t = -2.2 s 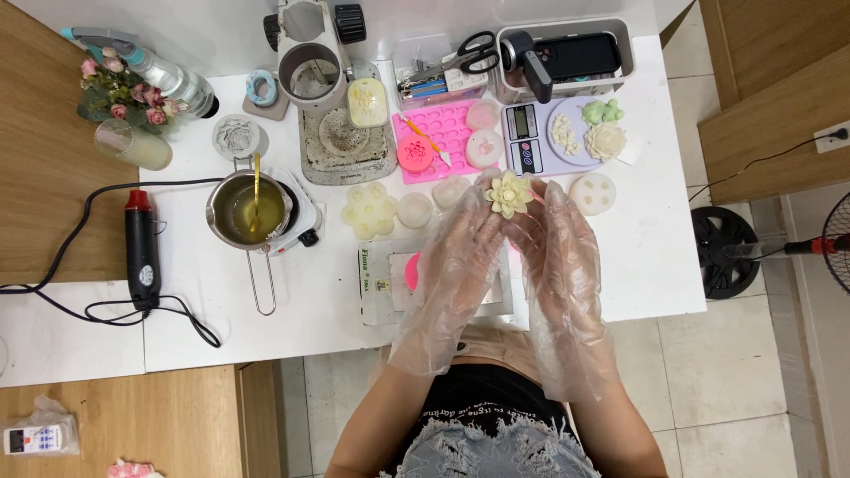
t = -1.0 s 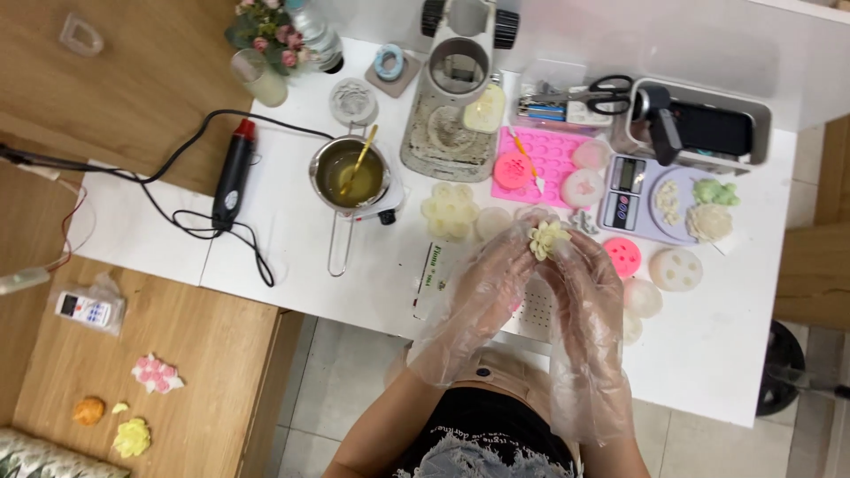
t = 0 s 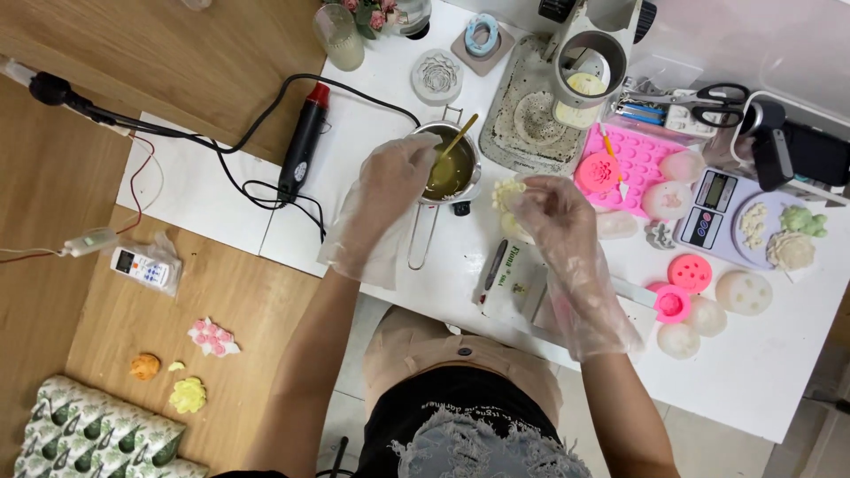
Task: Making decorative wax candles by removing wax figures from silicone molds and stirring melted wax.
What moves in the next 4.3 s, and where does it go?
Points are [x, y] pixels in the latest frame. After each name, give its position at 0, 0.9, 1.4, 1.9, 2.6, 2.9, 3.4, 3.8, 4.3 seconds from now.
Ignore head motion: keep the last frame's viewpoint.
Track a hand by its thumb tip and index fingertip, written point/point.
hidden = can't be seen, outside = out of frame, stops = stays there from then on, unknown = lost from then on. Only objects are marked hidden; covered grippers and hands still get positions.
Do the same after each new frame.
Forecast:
cream wax flower: [509, 198] [452, 171] stops
gold spoon: [456, 139] [456, 139] [447, 168] [492, 194] [478, 197] [464, 203] [484, 189] [473, 198] [483, 198]
left hand: [428, 153]/[433, 142] [335, 236]/[328, 239] [369, 297]/[346, 267] [418, 241]/[386, 263] [444, 227]/[468, 241] [449, 231]/[474, 246] [450, 231]/[471, 246] [454, 231]/[473, 251] [447, 224]/[470, 247]
right hand: [518, 199]/[525, 184] [476, 134]/[515, 124] [435, 145]/[449, 156] [505, 176]/[504, 190] [494, 196]/[488, 202] [477, 199]/[472, 210] [496, 206]/[490, 202] [481, 234]/[478, 225] [486, 230]/[486, 215]

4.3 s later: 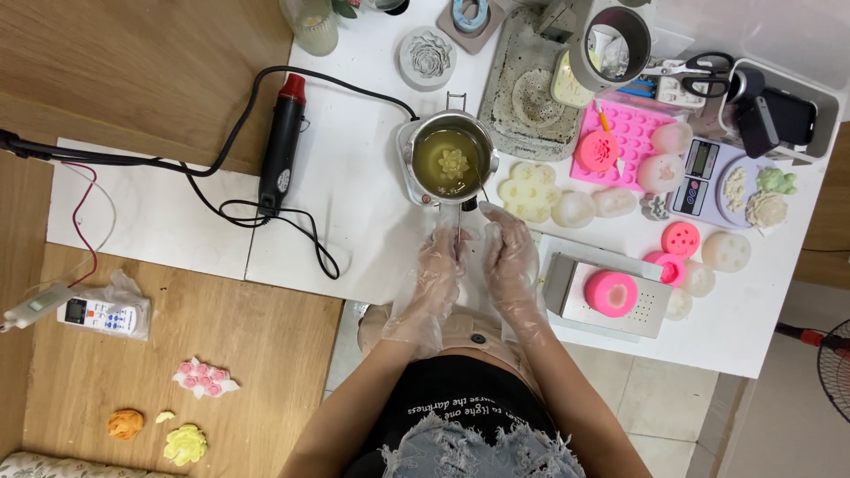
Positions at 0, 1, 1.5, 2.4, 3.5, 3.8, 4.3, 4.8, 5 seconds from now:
gold spoon: [482, 190] [467, 196] [467, 194] [469, 202] [487, 185] [473, 195] [468, 193] [462, 195] [486, 194]
right hand: [493, 227]/[491, 211] [498, 209]/[487, 205] [486, 255]/[474, 217] [497, 269]/[485, 228] [501, 224]/[503, 203] [492, 257]/[491, 219] [491, 253]/[486, 218] [498, 251]/[487, 220] [509, 243]/[499, 212]

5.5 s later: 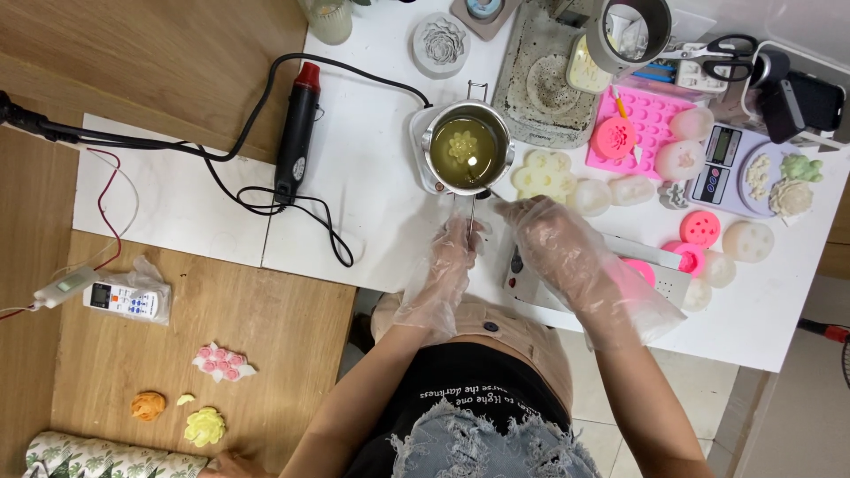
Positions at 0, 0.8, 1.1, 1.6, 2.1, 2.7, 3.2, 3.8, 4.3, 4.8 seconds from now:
gold spoon: [489, 190] [489, 156] [488, 151] [509, 168] stops
dark handheld mini fan: [778, 93] [778, 93] [778, 93] [778, 93] [778, 93] [778, 93] [778, 93] [772, 91] [827, 191] [679, 292]
left hand: [460, 214]/[481, 233] [458, 212]/[477, 233] [461, 216]/[478, 231] [455, 213]/[472, 231] [440, 207]/[454, 226] [448, 219]/[433, 223] [452, 219]/[449, 205] [495, 258]/[452, 255] [631, 315]/[574, 239] [633, 328]/[625, 249]
right hand: [539, 210]/[512, 184] [509, 158]/[507, 152] [509, 158]/[501, 158] [513, 178]/[519, 161] [665, 303]/[705, 270] [634, 329]/[688, 278] [825, 198]/outside [778, 110]/[797, 116] [840, 231]/[848, 203] [694, 307]/[665, 304]

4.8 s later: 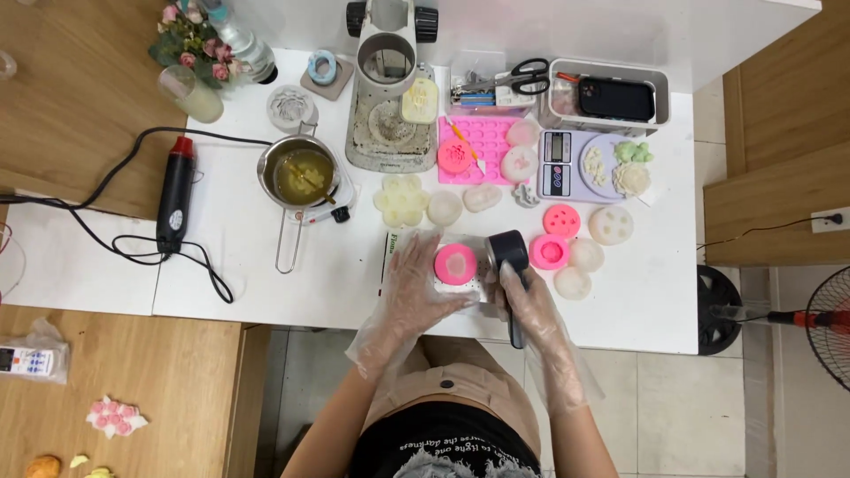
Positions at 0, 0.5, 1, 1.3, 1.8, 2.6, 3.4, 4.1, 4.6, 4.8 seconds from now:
dark handheld mini fan: [510, 266] [486, 262] [505, 266] [504, 257] [505, 262] stops
left hand: [469, 306]/[437, 234] [470, 285]/[441, 231] [418, 331]/[391, 271] [417, 379]/[402, 286] unknown
right hand: [498, 269]/[491, 277] [477, 259]/[475, 267] [504, 253]/[494, 276] [502, 249]/[490, 272] [509, 248]/[491, 274] [505, 261]/[490, 287] [509, 259]/[490, 286] [507, 264]/[494, 286] [512, 261]/[489, 284] [512, 257]/[491, 276]

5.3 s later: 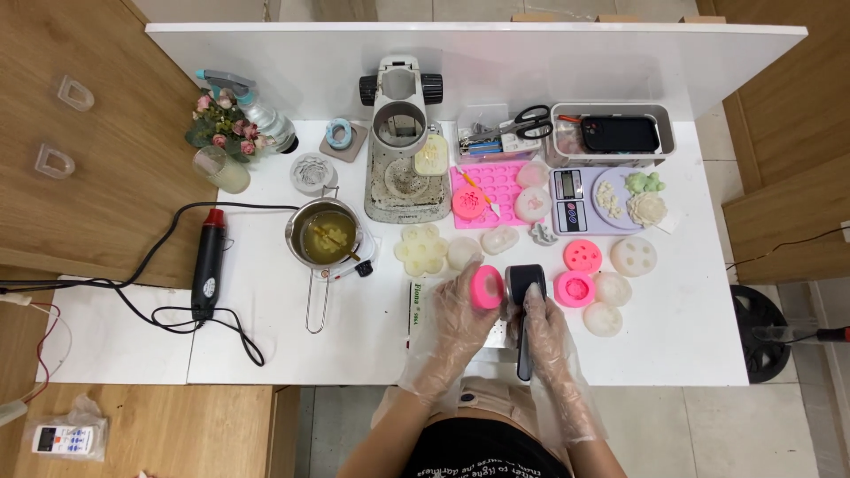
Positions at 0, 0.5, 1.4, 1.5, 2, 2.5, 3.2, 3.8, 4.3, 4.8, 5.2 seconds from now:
right hand: [533, 286]/[512, 310] [525, 290]/[509, 312] [525, 291]/[510, 313] [525, 291]/[509, 313] [515, 293]/[508, 317] [513, 294]/[507, 315] [521, 293]/[508, 314] stops

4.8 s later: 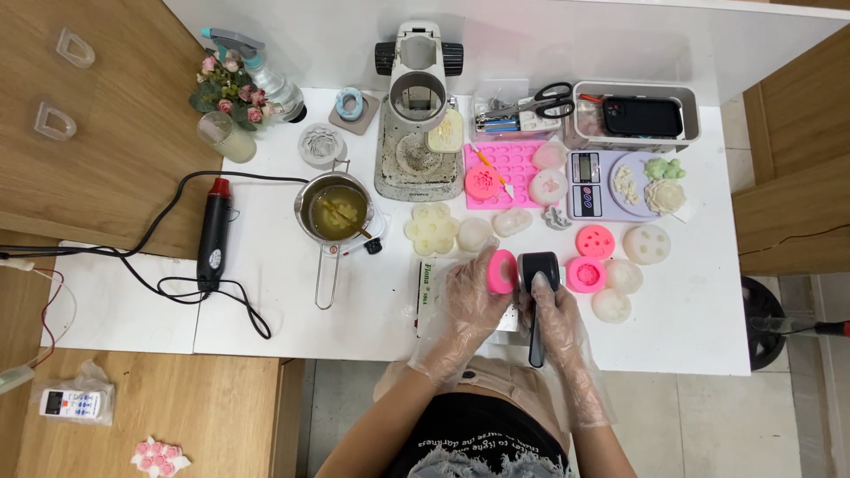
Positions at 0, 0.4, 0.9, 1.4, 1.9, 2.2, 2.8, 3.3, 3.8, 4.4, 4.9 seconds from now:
gold spoon: [347, 219] [347, 219] [347, 219] [347, 219] [347, 219] [347, 219] [347, 219] [348, 222] [338, 215] [316, 201] [312, 195]
round pink silicone mold filled with wax: [502, 271] [502, 273] [498, 279] [483, 290] stops
dark handheld mini fan: [538, 287] [537, 288] [542, 285] [518, 290] [505, 289] [509, 290] [521, 291] stops
left hand: [513, 288]/[491, 241] [514, 288]/[492, 243] [517, 298]/[494, 252] [501, 315]/[485, 265] [489, 319]/[461, 264] [481, 325]/[448, 272] [368, 278]/[351, 260] [275, 294]/[259, 288] [342, 280]/[353, 276] [354, 274]/[371, 275] [354, 267]/[371, 269]
right hand: [540, 276]/[526, 296] [537, 278]/[523, 298] [555, 271]/[528, 303] [512, 320]/[527, 291] [499, 319]/[515, 284] [498, 322]/[519, 278] [467, 278]/[481, 248] [369, 245]/[388, 234] [348, 218]/[360, 216] [342, 186]/[354, 198] [335, 184]/[351, 201]

